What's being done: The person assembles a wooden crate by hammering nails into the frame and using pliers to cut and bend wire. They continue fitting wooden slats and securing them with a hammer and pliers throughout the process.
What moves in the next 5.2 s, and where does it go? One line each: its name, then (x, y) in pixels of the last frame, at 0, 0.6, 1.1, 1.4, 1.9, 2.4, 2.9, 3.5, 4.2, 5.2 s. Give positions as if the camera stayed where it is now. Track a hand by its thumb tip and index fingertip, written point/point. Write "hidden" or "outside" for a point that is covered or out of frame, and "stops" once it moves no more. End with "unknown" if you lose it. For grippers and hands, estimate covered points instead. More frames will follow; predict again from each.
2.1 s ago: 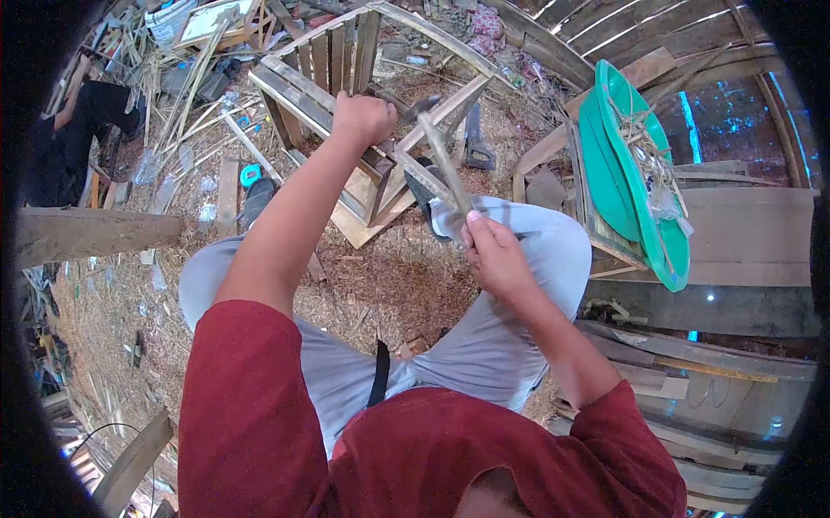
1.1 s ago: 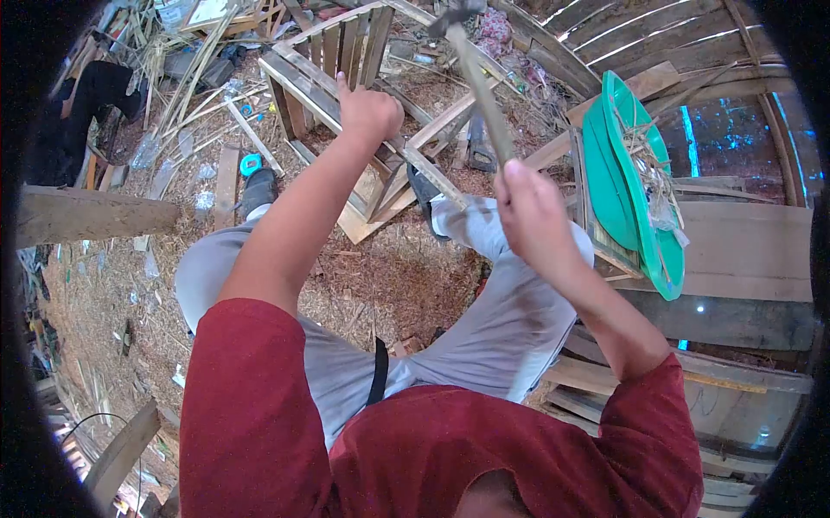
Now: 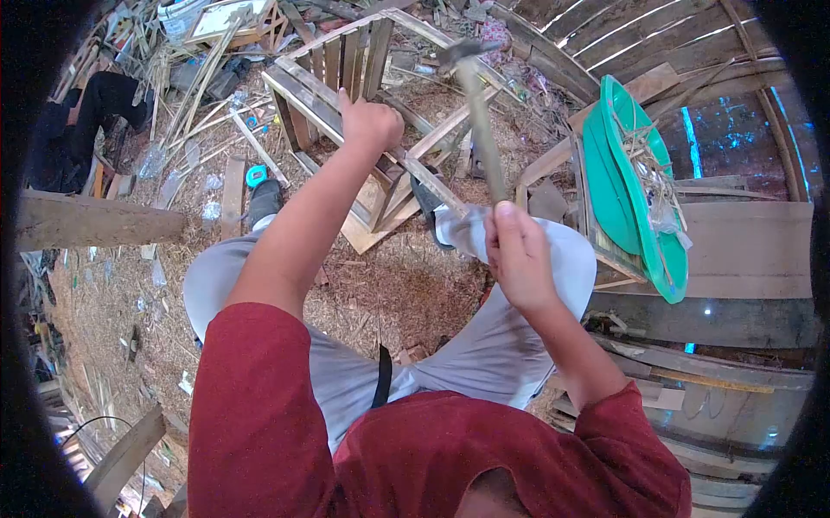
hammer with wooden handle: (482, 129) (442, 194) (454, 146) (442, 192) (482, 139) (520, 95) (485, 141) (476, 138) (468, 152) (475, 159)
slatted wooden crate frame: (386, 115) (384, 114) (383, 117) (382, 114) (380, 113) (379, 114) (383, 112) (411, 102) (410, 97) (402, 100)
right hand: (491, 213)/(482, 241) (465, 234)/(469, 252) (475, 222)/(470, 246) (469, 225)/(467, 246) (493, 207)/(483, 235) (530, 173)/(510, 224) (502, 164)/(491, 177) (497, 174)/(500, 179) (504, 186)/(503, 173) (510, 193)/(512, 183)

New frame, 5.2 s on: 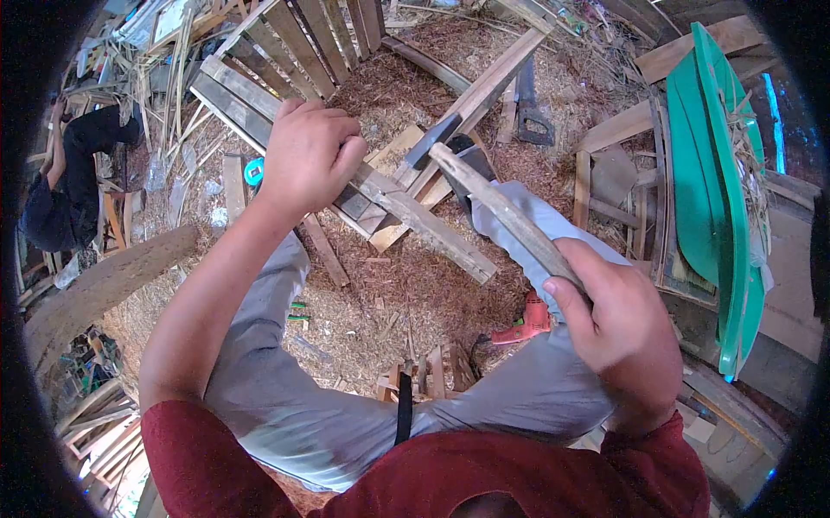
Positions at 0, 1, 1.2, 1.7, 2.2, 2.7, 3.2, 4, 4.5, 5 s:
hammer with wooden handle: (499, 211) (488, 222) (499, 170) (471, 229) (447, 258) (486, 238) (607, 256) (445, 262) (581, 261) (424, 275)
slatted wooden crate frame: (368, 88) (367, 89) (361, 94) (351, 99) (341, 111) (336, 114) (338, 117) (333, 113) (336, 115) (330, 112)
right hand: (555, 292)/(562, 267) (554, 291)/(561, 265) (573, 269)/(571, 241) (508, 297)/(498, 318) (484, 329)/(496, 329) (516, 315)/(513, 334) (545, 402)/(528, 385) (484, 324)/(496, 318) (516, 422)/(519, 389) (483, 336)/(495, 331)

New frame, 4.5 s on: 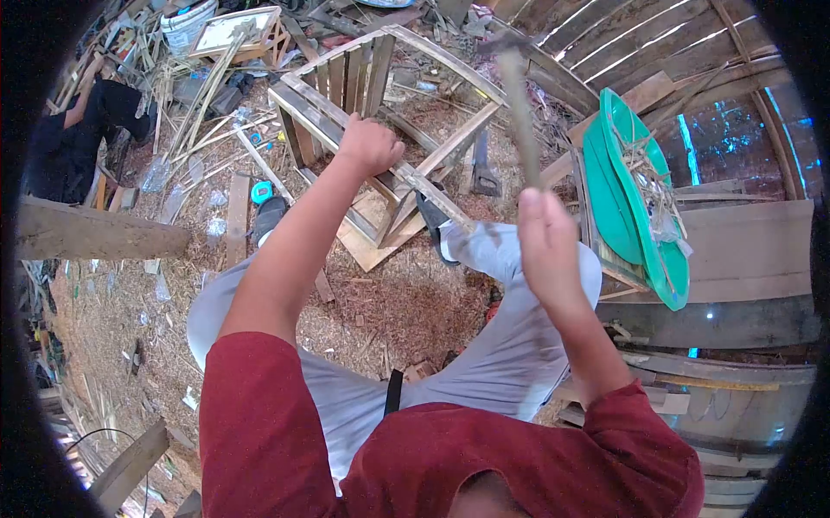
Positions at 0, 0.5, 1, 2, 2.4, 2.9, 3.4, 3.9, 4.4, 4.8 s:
hammer with wooden handle: (521, 123) (446, 207) (507, 146) (491, 172) (457, 148) (449, 145) (462, 103) (426, 110) (427, 138) (427, 154)
slatted wooden crate frame: (388, 131) (385, 128) (384, 130) (381, 131) (376, 136) (354, 131) (353, 128) (356, 111) (352, 131) (343, 143)
left hand: (398, 145)/(379, 154) (398, 143)/(379, 150) (397, 144)/(376, 152) (396, 146)/(377, 153) (396, 142)/(378, 150) (396, 141)/(384, 144) (392, 129)/(382, 115) (360, 144)/(361, 130) (381, 135)/(378, 124) (373, 133)/(373, 128)
right hand: (521, 198)/(515, 218) (483, 237)/(486, 249) (506, 211)/(506, 223) (494, 223)/(497, 239) (453, 192)/(468, 198) (435, 203)/(453, 197) (460, 122)/(462, 134) (431, 129)/(443, 143) (419, 151)/(426, 155) (414, 145)/(419, 152)

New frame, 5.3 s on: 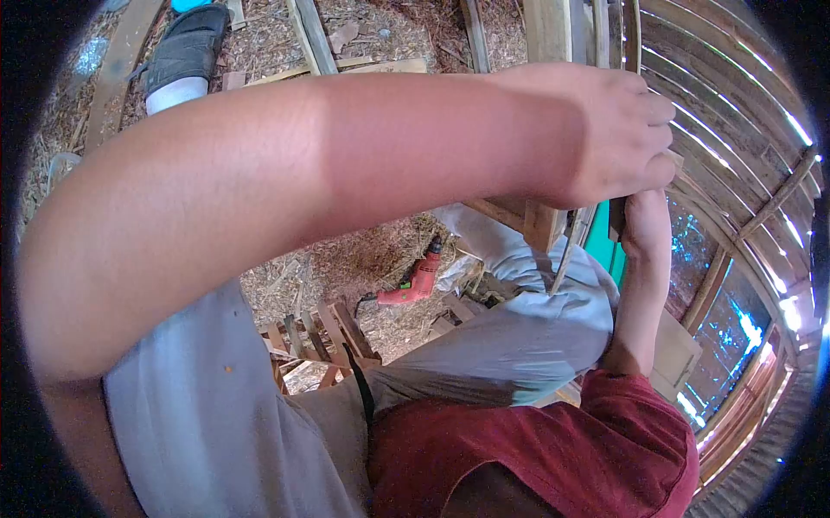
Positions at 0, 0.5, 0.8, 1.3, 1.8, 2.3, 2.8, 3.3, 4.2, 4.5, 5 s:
hammer with wooden handle: (616, 214) (605, 217) (597, 215) (623, 215) (687, 229) (672, 245) (682, 257) (673, 259) (685, 270) (668, 336) (614, 348)
slatted wooden crate frame: (532, 71) (536, 67) (534, 66) (568, 75) (616, 136) (601, 135) (590, 130) (594, 168) (577, 128) (585, 135) (588, 137)
left hand: (630, 182)/(646, 167) (619, 176)/(630, 161) (626, 186)/(633, 166) (619, 181)/(631, 168) (592, 209)/(524, 162) (572, 173)/(527, 149) (581, 173)/(503, 131) (581, 213)/(523, 181) (608, 105)/(628, 43) (636, 119)/(607, 61) (644, 129)/(602, 72)
right hand: (622, 155)/(604, 148) (602, 150)/(590, 164) (592, 161)/(577, 158) (623, 170)/(591, 162) (675, 243)/(654, 241) (649, 272)/(628, 250) (658, 282)/(637, 259) (647, 286)/(625, 263) (653, 295)/(632, 284) (623, 364)/(605, 367) (571, 389)/(547, 390)

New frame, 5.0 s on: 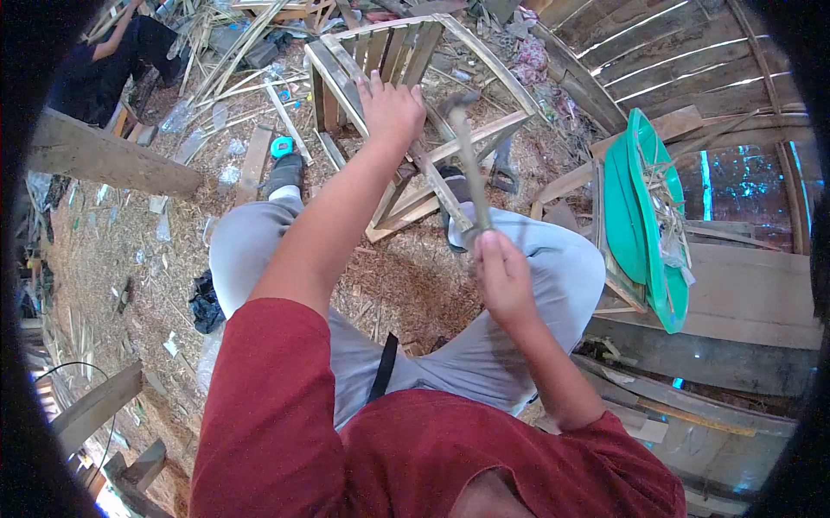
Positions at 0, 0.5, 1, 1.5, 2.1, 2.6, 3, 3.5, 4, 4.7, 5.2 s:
hammer with wooden handle: (472, 175) (472, 206) (457, 203) (456, 204) (474, 189) (458, 192) (474, 187) (488, 189) (486, 198) (468, 197) (443, 174)
slatted wooden crate frame: (415, 114) (416, 108) (421, 106) (417, 103) (417, 104) (417, 102) (417, 103) (418, 104) (419, 105) (437, 117) (423, 112)
left hand: (416, 88)/(398, 90) (423, 91)/(403, 100) (424, 92)/(403, 106) (423, 91)/(406, 106) (421, 91)/(405, 104) (420, 90)/(404, 102) (421, 91)/(404, 103) (420, 89)/(404, 104) (419, 88)/(402, 103) (393, 74)/(394, 90) (400, 123)/(361, 105)
right hand: (485, 238)/(476, 258) (472, 263)/(466, 277) (465, 253)/(462, 267) (467, 250)/(462, 267) (473, 246)/(466, 248) (470, 241)/(465, 258) (477, 241)/(466, 261) (484, 255)/(469, 276) (482, 259)/(470, 281) (464, 159)/(452, 170) (430, 139)/(425, 146)

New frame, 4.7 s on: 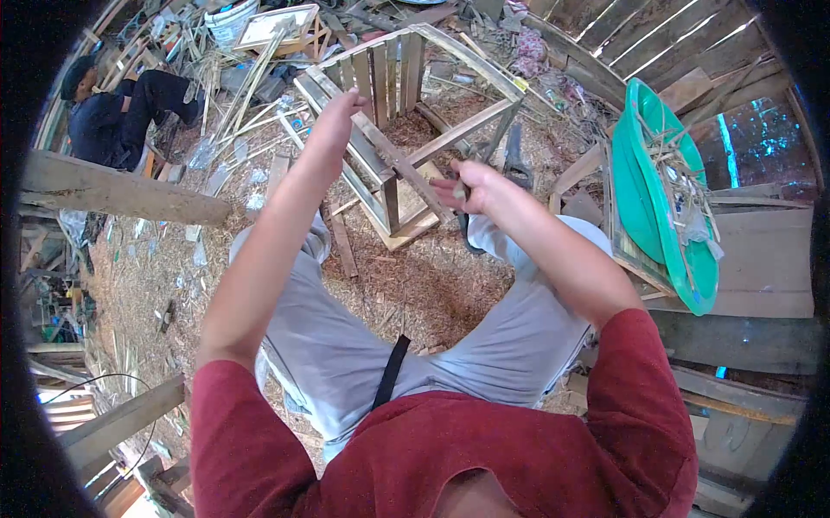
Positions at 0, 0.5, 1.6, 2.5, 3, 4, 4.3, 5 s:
hammer with wooden handle: (460, 194) (433, 175) (434, 180) (437, 267) (419, 264) (440, 254) (437, 246) (432, 241)
slatted wooden crate frame: (405, 123) (403, 120) (402, 117) (395, 126) (388, 127) stops
left hand: (354, 93)/(363, 107) (381, 134)/(347, 124) (384, 137)/(339, 131) (364, 137)/(338, 115) stops
right hand: (450, 158)/(441, 170) (414, 145)/(412, 152) (418, 150)/(413, 157) (430, 281)/(438, 289) (414, 303)/(421, 313) (440, 281)/(441, 295) (434, 280)/(434, 293) (428, 279)/(426, 297)

